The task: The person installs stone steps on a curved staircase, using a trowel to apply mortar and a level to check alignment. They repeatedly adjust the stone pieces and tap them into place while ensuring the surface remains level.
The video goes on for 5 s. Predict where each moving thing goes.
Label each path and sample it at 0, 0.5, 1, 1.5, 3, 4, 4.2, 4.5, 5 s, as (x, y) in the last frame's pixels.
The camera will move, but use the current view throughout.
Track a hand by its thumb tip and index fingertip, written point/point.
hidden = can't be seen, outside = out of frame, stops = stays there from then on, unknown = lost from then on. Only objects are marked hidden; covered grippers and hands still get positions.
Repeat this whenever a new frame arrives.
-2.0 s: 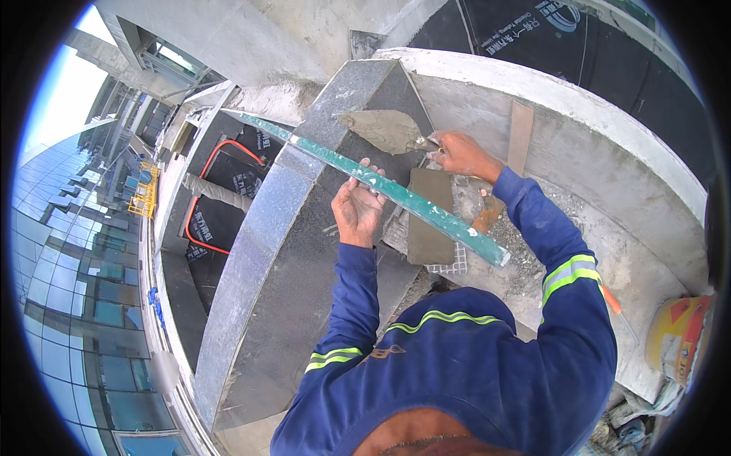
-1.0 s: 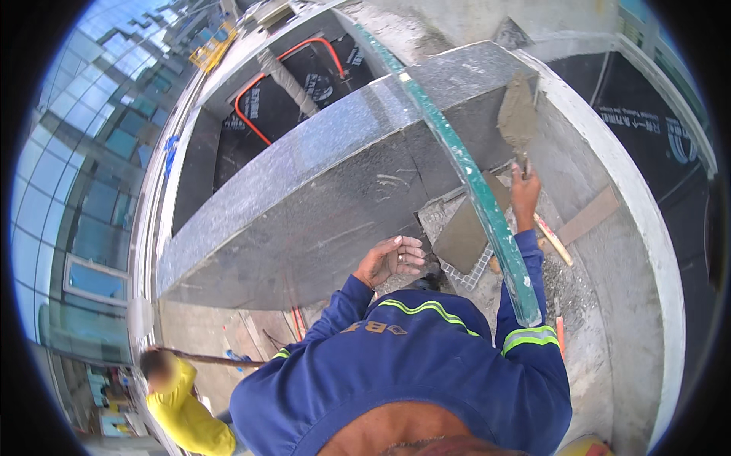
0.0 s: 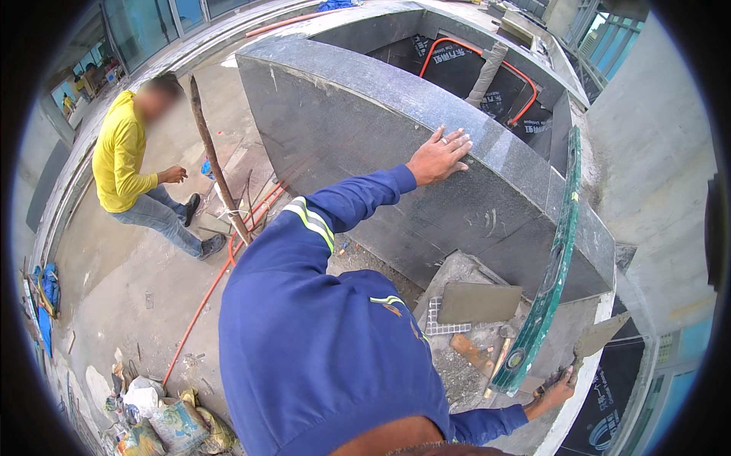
mortar trowel with yellow and black handle: (591, 343) (611, 385) (605, 372) (596, 355) (608, 338) stops
left hand: (467, 167)/(471, 146) (426, 129)/(429, 117) (350, 94)/(353, 88) (388, 100)/(390, 95) (441, 210)/(460, 218) (401, 249)/(402, 245) (407, 252)/(408, 249) (412, 254)/(412, 252) (404, 247)/(402, 243)
right hand: (572, 370)/(569, 367) (599, 402)/(592, 403) (603, 390)/(601, 390) (601, 372)/(600, 374) (523, 178)/(545, 185) (601, 335)/(610, 305) (592, 325)/(601, 289) (570, 298)/(581, 269) (567, 297)/(585, 277)

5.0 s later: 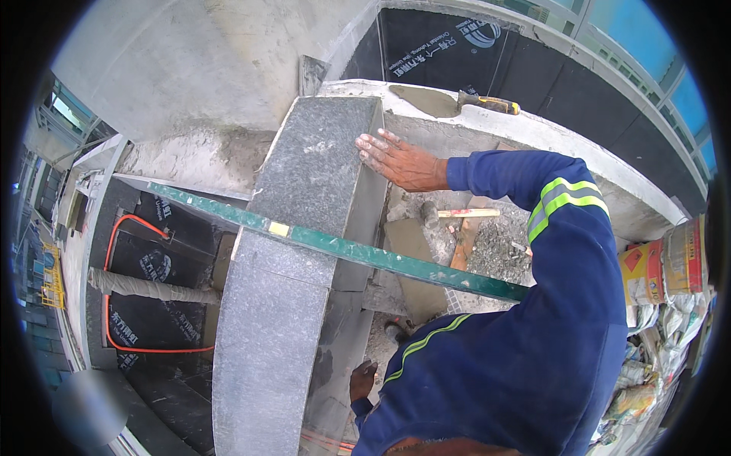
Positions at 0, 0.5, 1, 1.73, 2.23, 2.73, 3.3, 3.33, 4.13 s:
left hand: (377, 364)/(369, 361) (375, 360)/(367, 357) (372, 366)/(364, 363) (378, 363)/(372, 361) (379, 362)/(374, 360) (381, 368)/(374, 364) (381, 376)/(371, 373) stops
right hand: (390, 173)/(362, 152) (395, 96)/(386, 71) (354, 87)/(362, 75) (278, 139)/(276, 126) (254, 246)/(232, 241) (239, 227)/(229, 231) (249, 231)/(245, 230) (250, 232)/(244, 231) (244, 227)/(238, 221)

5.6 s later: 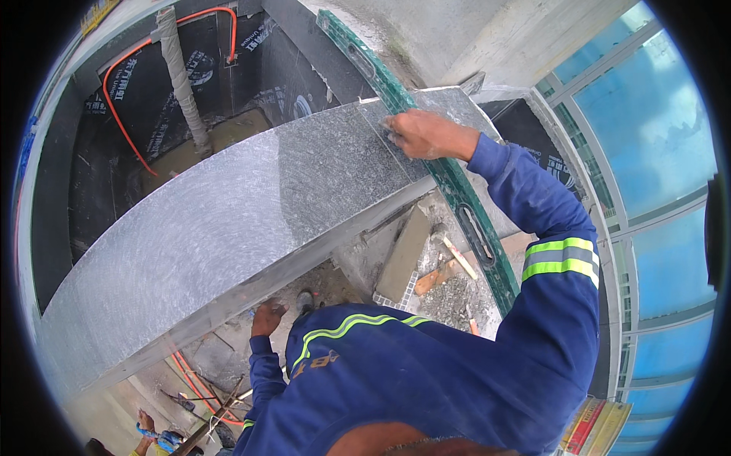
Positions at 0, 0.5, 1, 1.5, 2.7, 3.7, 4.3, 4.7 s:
left hand: (287, 307)/(278, 301) (310, 302)/(305, 299) (319, 303)/(316, 294) (312, 302)/(305, 298) (336, 320)/(328, 326) (330, 376)/(319, 387) (323, 384)/(316, 391) (335, 377)/(327, 384)
right hand: (396, 141)/(384, 124) (381, 220)/(410, 180) (327, 239)/(351, 214) (367, 284)/(379, 288) (485, 337)/(491, 335) (479, 356)/(487, 360) (478, 354)/(486, 357) (481, 347)/(486, 353)

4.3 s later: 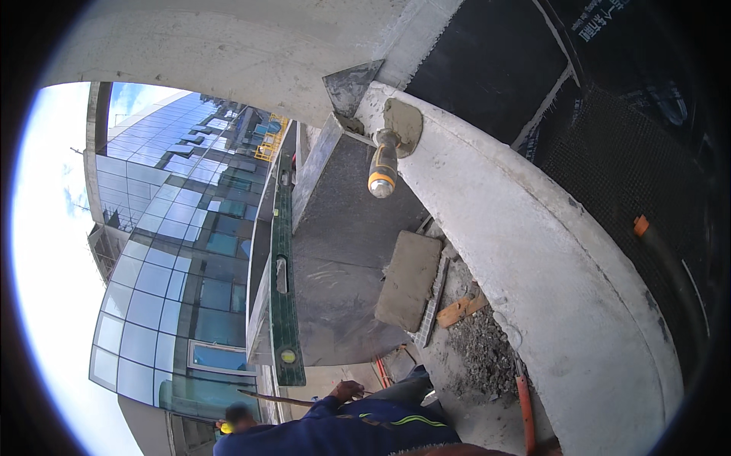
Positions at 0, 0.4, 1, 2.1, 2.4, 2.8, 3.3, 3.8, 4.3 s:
mortar trowel with yellow and black handle: (396, 133) (396, 133) (396, 133) (342, 125) (330, 131) (332, 127) (350, 106) (347, 125) (342, 108)
left hand: (361, 384)/(363, 389) (374, 384)/(375, 389) (392, 355)/(394, 359) (398, 338)/(401, 342) (403, 337)/(406, 341) (402, 350)/(404, 353) (401, 352)/(403, 353) (402, 348)/(406, 351) (403, 340)/(408, 344)
right hand: (581, 428)/(591, 438) (599, 415)/(606, 427) (530, 390)/(546, 381) (364, 136)/(365, 128) (347, 137)/(349, 129) (352, 129)/(354, 123) (376, 104)/(377, 97) (376, 130)/(375, 121) (378, 106)/(376, 93)

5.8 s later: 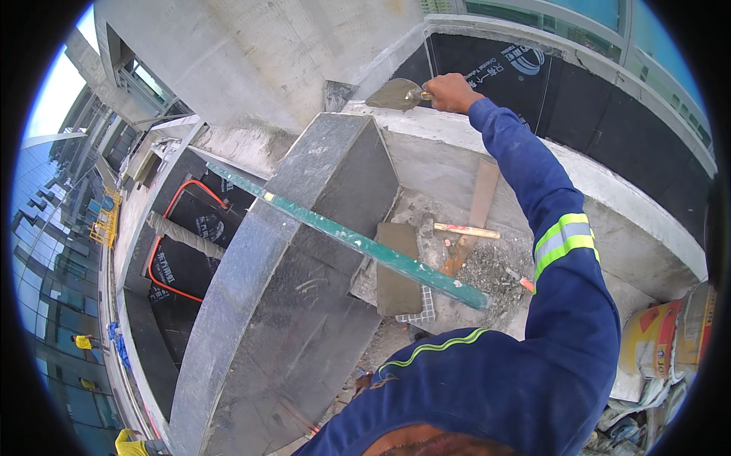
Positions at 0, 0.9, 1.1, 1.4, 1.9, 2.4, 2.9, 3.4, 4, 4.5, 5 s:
mortar trowel with yellow and black handle: (404, 95) (362, 106) (371, 99) (380, 85) (368, 113) (403, 90) (446, 124) stops
left hand: (371, 365)/(374, 367) (381, 373)/(381, 374) (381, 373)/(380, 374) (383, 371)/(381, 369) (374, 372)/(377, 373) (368, 374)/(372, 376) (379, 390)/(380, 393) (395, 385)/(394, 389) (372, 362)/(379, 362) (374, 384)/(375, 385) (369, 391)/(368, 391)
right hand: (439, 99)/(432, 93) (390, 103)/(386, 97) (401, 91)/(398, 84) (421, 84)/(417, 78) (397, 120)/(394, 115) (450, 99)/(449, 87) (467, 122)/(476, 128) (544, 121)/(559, 145) (458, 234)/(455, 237) (395, 112)/(395, 120) (387, 114)/(390, 121)

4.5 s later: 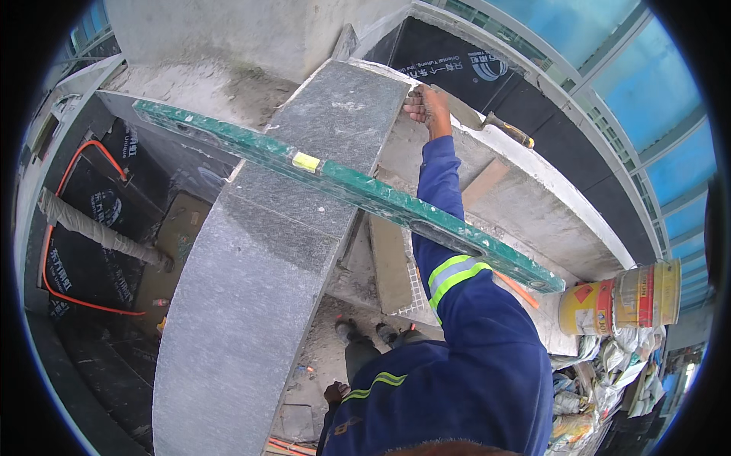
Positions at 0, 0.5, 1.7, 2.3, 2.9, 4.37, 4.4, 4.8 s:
left hand: (342, 381)/(342, 382) (339, 390)/(337, 390) (325, 366)/(327, 366) (394, 357)/(384, 357) (201, 234)/(195, 235) (234, 200)/(224, 184) stops
right hand: (417, 85)/(409, 93) (408, 84)/(408, 92) (376, 303)/(377, 307) (448, 273)/(445, 274) (566, 209)/(562, 211) (366, 79)/(373, 79) stops

